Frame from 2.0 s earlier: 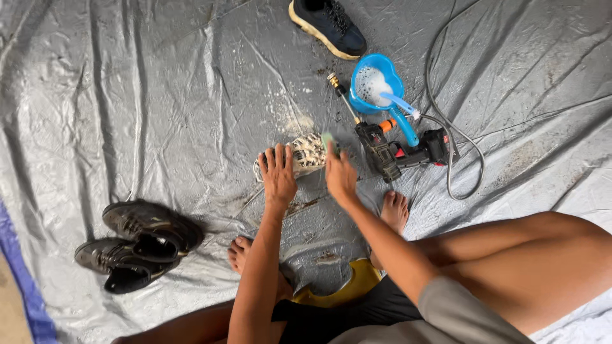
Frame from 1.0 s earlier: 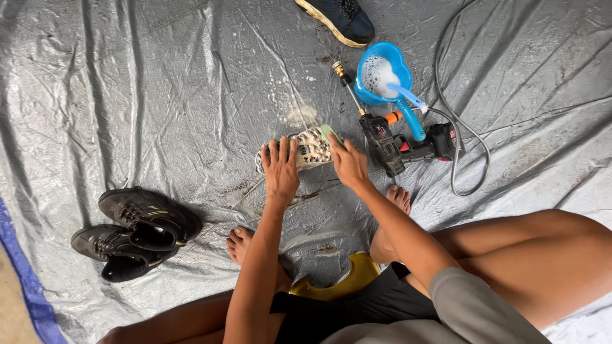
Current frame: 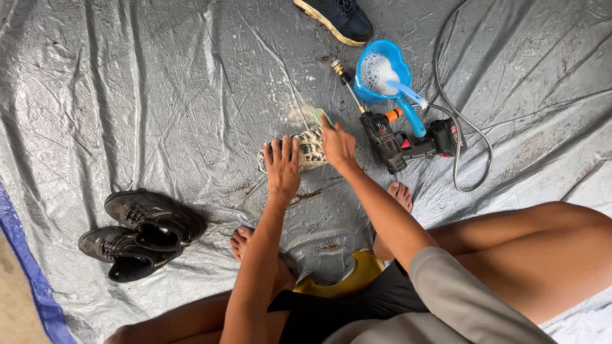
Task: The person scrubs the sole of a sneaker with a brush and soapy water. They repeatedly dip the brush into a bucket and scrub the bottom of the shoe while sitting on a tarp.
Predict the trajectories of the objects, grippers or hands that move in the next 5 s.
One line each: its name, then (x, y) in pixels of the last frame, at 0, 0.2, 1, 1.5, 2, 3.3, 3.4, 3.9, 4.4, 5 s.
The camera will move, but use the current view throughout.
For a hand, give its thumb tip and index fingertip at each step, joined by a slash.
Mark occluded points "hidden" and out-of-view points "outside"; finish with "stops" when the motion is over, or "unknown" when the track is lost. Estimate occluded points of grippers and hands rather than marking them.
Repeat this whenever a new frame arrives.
green scrub brush: (323, 119) (335, 142) (339, 140) (338, 151) (341, 127) (328, 128) (328, 124) (322, 148) (314, 151) (299, 132)
right hand: (324, 130)/(321, 115) (337, 156)/(335, 139) (340, 154)/(338, 136) (335, 165)/(338, 149) (340, 136)/(340, 120) (329, 139)/(328, 122) (328, 138)/(328, 119) (322, 163)/(323, 145) (314, 166)/(316, 146) (301, 145)/(300, 126)

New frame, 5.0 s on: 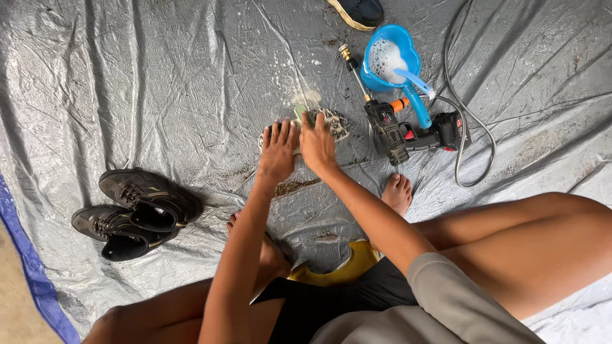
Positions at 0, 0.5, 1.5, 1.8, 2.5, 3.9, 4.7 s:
sneaker with black-and-white treaded sole: (304, 133) (300, 139) (306, 137) (306, 136) (309, 135) (318, 136) (319, 137)
green scrub brush: (302, 117) (302, 117) (295, 150) (295, 140) (285, 121) (301, 113) (299, 113)
left hand: (298, 156)/(295, 125) (281, 162)/(288, 139) (283, 159)/(286, 141) (283, 160)/(287, 143) (284, 163)/(288, 146) (289, 143)/(298, 127) (286, 145)/(293, 121)
right hand: (304, 130)/(304, 111) (304, 151)/(303, 130) (304, 175)/(298, 149) (303, 163)/(298, 140) (291, 136)/(285, 116) (304, 130)/(302, 112) (307, 134)/(299, 112)

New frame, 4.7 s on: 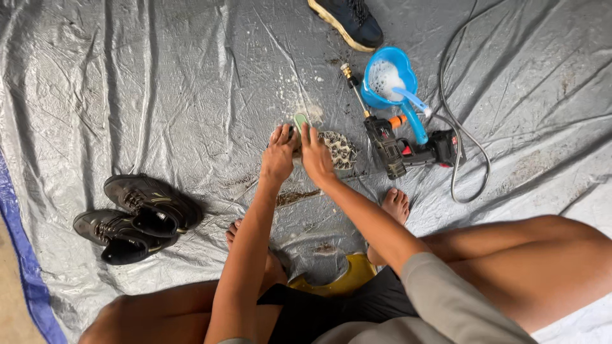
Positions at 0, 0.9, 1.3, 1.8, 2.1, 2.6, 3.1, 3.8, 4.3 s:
green scrub brush: (302, 124) (303, 128) (305, 124) (308, 141) (305, 125) (304, 125) (307, 133) (306, 134) (309, 121)
right hand: (309, 145)/(302, 123) (312, 152)/(305, 129) (313, 148)/(307, 124) (313, 164)/(309, 140) (312, 145)/(308, 124) (313, 149)/(307, 124) (316, 155)/(308, 130) (311, 153)/(307, 131) (315, 139)/(313, 117)

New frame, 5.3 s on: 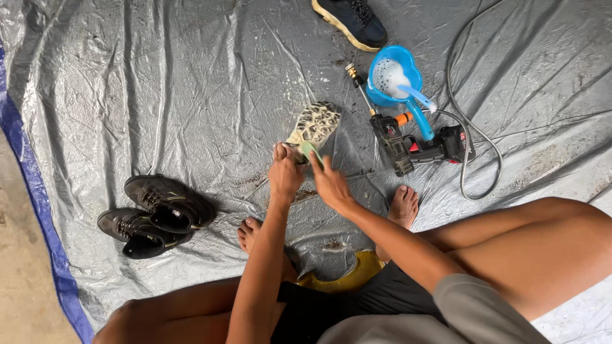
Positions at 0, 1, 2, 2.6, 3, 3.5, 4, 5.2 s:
green scrub brush: (309, 152) (298, 146) (295, 126) (310, 145) (307, 138) (312, 147) (313, 156) (309, 147)
left hand: (309, 169)/(288, 147) (299, 170)/(286, 148) (301, 170)/(290, 152) (305, 168)/(296, 159) (300, 168)/(293, 157) (300, 171)/(298, 163) (303, 171)/(295, 157) (304, 170)/(296, 153)
right hand: (320, 174)/(310, 151) (312, 166)/(297, 142) (304, 141)/(297, 121) (313, 165)/(310, 143) (310, 156)/(306, 132) (320, 167)/(314, 146) (319, 180)/(314, 156) (318, 168)/(307, 146)

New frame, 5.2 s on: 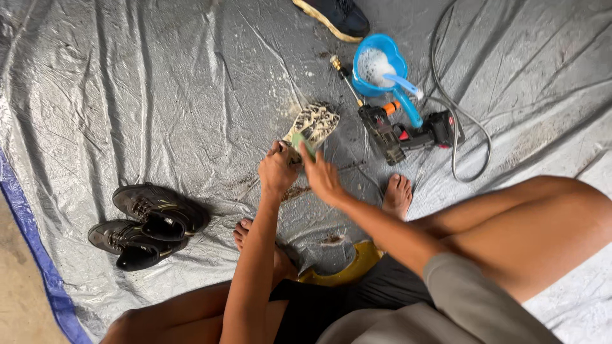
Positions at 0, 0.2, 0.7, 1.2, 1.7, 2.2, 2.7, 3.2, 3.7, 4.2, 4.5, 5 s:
sneaker with black-and-white treaded sole: (307, 132) (307, 129) (308, 130) (310, 133) (310, 140) (302, 139) (300, 152) (296, 148) (303, 149) (302, 149) (298, 148) (297, 150)
green scrub brush: (300, 143) (294, 125) (294, 129) (299, 136) (301, 111) (319, 129) (340, 126) (372, 71) (308, 134) (303, 138) (298, 105) (296, 121)
left hand: (297, 167)/(288, 150) (298, 169)/(283, 147) (296, 169)/(286, 146) (292, 168)/(286, 147) (304, 180)/(294, 154) (321, 170)/(318, 168) (301, 171)/(311, 146) (284, 140)/(281, 152) (319, 180)/(320, 162) (319, 187)/(299, 152) (322, 186)/(300, 153) (316, 187)/(299, 154)
right hand: (311, 164)/(298, 142) (297, 142)/(292, 122) (297, 145)/(293, 125) (303, 155)/(299, 135) (303, 122)/(301, 106) (322, 142)/(321, 126) (330, 139)/(340, 123) (362, 71)/(367, 70) (312, 157)/(309, 134) (307, 159)/(303, 137) (302, 127)/(301, 103) (301, 146)/(296, 120)

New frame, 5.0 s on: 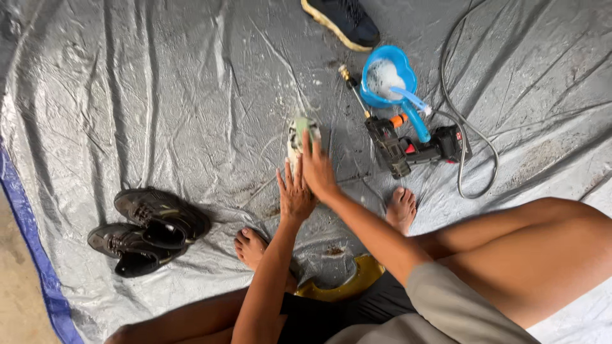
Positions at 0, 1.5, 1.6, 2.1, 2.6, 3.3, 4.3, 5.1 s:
green scrub brush: (303, 130) (308, 120) (307, 145) (307, 147) (319, 125) (316, 148) (308, 117) (311, 127)
left hand: (320, 196)/(305, 163) (322, 195)/(307, 160) (319, 193)/(306, 161) (321, 192)/(307, 160) (320, 192)/(317, 161) (307, 172)/(311, 118) (310, 171)/(294, 121) (311, 169)/(294, 123)
right hand: (307, 155)/(304, 129) (310, 145)/(309, 120) (312, 170)/(308, 148) (314, 168)/(308, 147) (313, 150)/(320, 122) (314, 168)/(314, 146) (312, 138)/(310, 112) (311, 145)/(311, 121)

